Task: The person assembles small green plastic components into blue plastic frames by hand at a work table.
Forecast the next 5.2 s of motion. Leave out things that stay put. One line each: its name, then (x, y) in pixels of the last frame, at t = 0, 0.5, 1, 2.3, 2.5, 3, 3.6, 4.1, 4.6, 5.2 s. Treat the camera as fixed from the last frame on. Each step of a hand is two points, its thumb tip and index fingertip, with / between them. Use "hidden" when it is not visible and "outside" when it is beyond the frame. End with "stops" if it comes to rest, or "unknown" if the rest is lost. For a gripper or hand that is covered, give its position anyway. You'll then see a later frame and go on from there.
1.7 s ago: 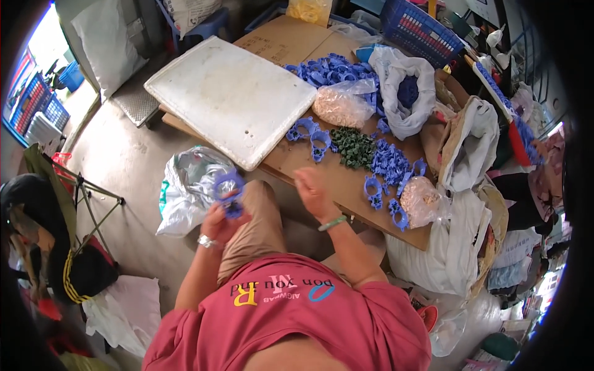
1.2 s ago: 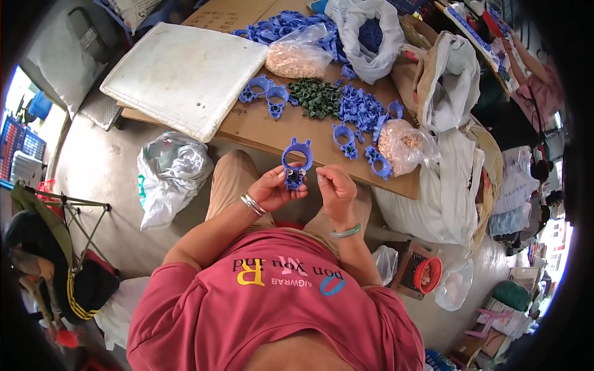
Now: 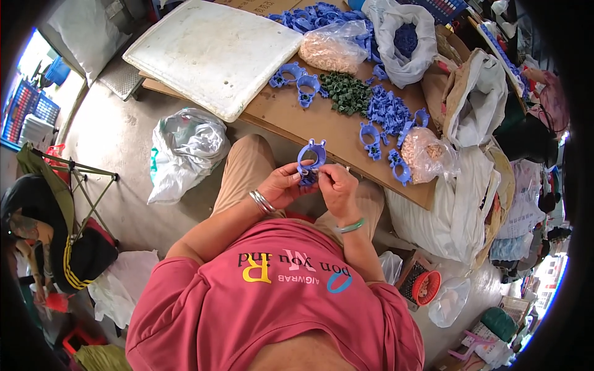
blue plastic ring frame: (311, 162) (309, 161) (310, 162) (309, 163) (302, 159) (296, 156) (311, 158) (308, 155) (310, 156) (313, 161)
small peach plastic piece: hidden (315, 169) (317, 168) (314, 171) (325, 157) (338, 126) (337, 119) stops
left hand: (298, 174)/(311, 163) (298, 173)/(311, 160) (299, 173)/(312, 160) (297, 175)/(311, 162) (293, 170)/(304, 157) (286, 169)/(296, 154) (298, 169)/(310, 154) (294, 167)/(309, 153) (298, 168)/(311, 155) (301, 173)/(315, 158)
right hand: (322, 173)/(321, 170) (322, 173)/(322, 169) (323, 172)/(323, 169) (319, 171)/(318, 169) (331, 161)/(330, 157) (342, 130)/(345, 133) (424, 141)/(423, 142) (428, 150)/(429, 150) (440, 159)/(441, 152) (329, 176)/(325, 171)

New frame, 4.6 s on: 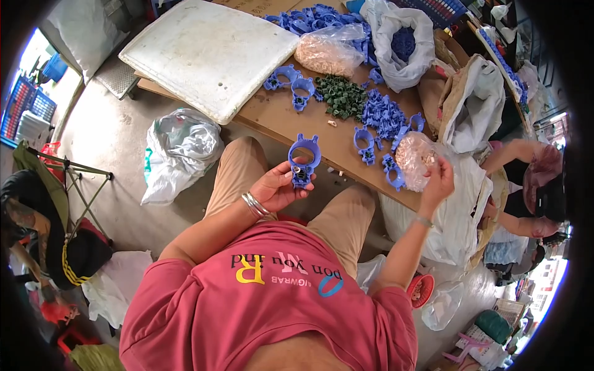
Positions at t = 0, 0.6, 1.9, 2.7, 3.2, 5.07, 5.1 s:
blue plastic ring frame: (303, 160) (307, 165) (306, 166) (298, 166) (291, 163) (283, 152) (284, 152)
left hand: (291, 172)/(305, 159) (294, 178)/(308, 162) (293, 178)/(307, 164) (285, 179)/(298, 164) (279, 176)/(290, 162) (273, 164)/(286, 152) (273, 164)/(287, 152)
right hand: (435, 165)/(436, 158) (322, 180)/(318, 175) (319, 179)/(315, 173) (428, 154)/(428, 157) (343, 50)/(340, 48) (360, 46)/(359, 47) (364, 49)/(363, 50)

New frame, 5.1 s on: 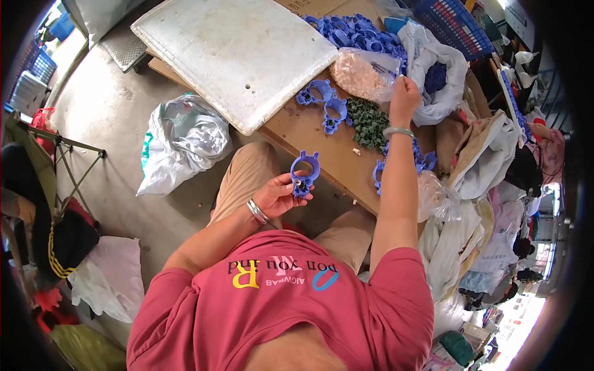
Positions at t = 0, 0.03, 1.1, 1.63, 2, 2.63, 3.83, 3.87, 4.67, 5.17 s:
blue plastic ring frame: (303, 173) (304, 174) (316, 192) (313, 186) (314, 189) (317, 188) (354, 199) (354, 199) (352, 202) (350, 205)
left hand: (292, 185)/(306, 173) (293, 186)/(306, 173) (304, 205)/(318, 190) (301, 199)/(314, 185) (302, 201)/(316, 187) (304, 199)/(318, 190) (341, 210)/(356, 199) (340, 210)/(356, 199) unknown
right hand: (400, 79)/(398, 78) (404, 84)/(402, 83) (327, 202)/(327, 206) (326, 199)/(324, 198) (320, 205)/(323, 200) (322, 207)/(326, 201) (420, 193)/(419, 191) (420, 193)/(419, 192) (426, 189)/(425, 191) (431, 197)/(433, 193)

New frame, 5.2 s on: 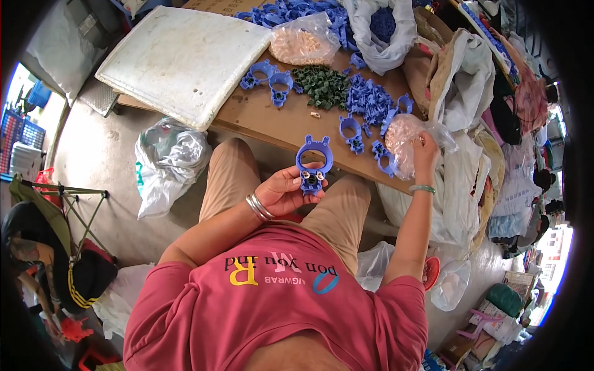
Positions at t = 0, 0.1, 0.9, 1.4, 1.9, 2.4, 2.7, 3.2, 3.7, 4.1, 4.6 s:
small peach plastic piece: hidden (420, 139) (346, 178) (328, 180) (319, 183) (319, 186) (325, 186) (334, 185) (343, 184) (333, 183) (336, 180)
right hand: (418, 140)/(419, 135) (420, 141)/(421, 135) (348, 180)/(349, 174) (332, 182)/(332, 177) (326, 190)/(326, 185) (326, 191)/(326, 187) (324, 192)/(325, 188) (325, 191)/(325, 189) (340, 189)/(337, 176) (331, 190)/(333, 175) (340, 180)/(340, 174)

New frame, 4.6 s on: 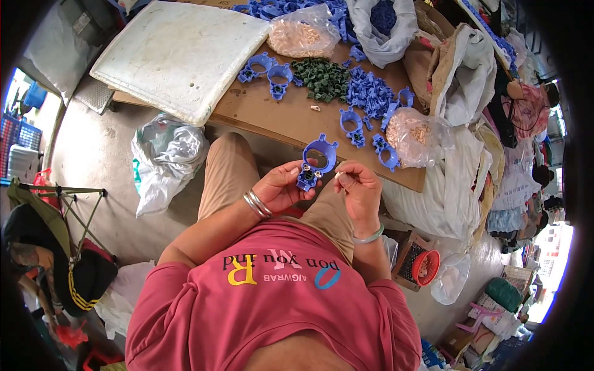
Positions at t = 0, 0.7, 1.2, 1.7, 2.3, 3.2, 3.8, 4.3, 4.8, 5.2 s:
blue plastic ring frame: (316, 162) (316, 163) (314, 162) (309, 159) (300, 153) stops
small peach plastic piece: (338, 175) (334, 176) (318, 174) (314, 171) (324, 141) (323, 126) stops
left hand: (296, 170)/(314, 163) (297, 172)/(315, 164) (299, 172)/(314, 164) (293, 170)/(308, 161) (286, 163)/(299, 155) (284, 163)/(298, 151) (285, 165)/(299, 151) (286, 168)/(300, 152) stops
right hand: (342, 175)/(341, 169) (339, 175)/(338, 171) (325, 180)/(324, 174) (321, 177)/(321, 172) (328, 148)/(327, 144) (313, 161)/(314, 157) (317, 166)/(318, 161) (309, 167)/(311, 164) stops

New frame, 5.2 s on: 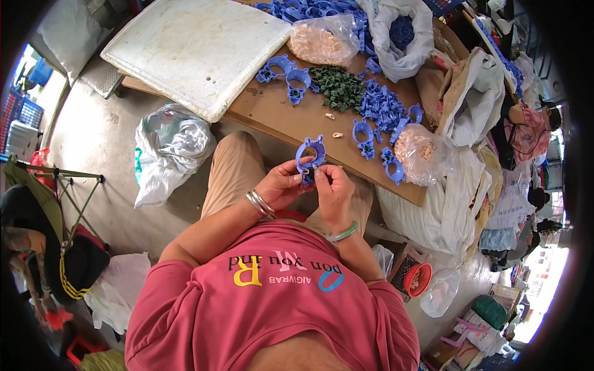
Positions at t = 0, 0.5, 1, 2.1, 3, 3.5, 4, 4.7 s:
blue plastic ring frame: (309, 160) (311, 162) (309, 163) (310, 158) (313, 160) (316, 165) (321, 165) (321, 160)
right hand: (318, 173)/(320, 173) (319, 176)/(323, 174) (319, 175)/(323, 173) (325, 174)/(324, 168) (326, 176)/(327, 168) (315, 179)/(315, 173) (348, 165)/(357, 145) (336, 160)/(328, 157)

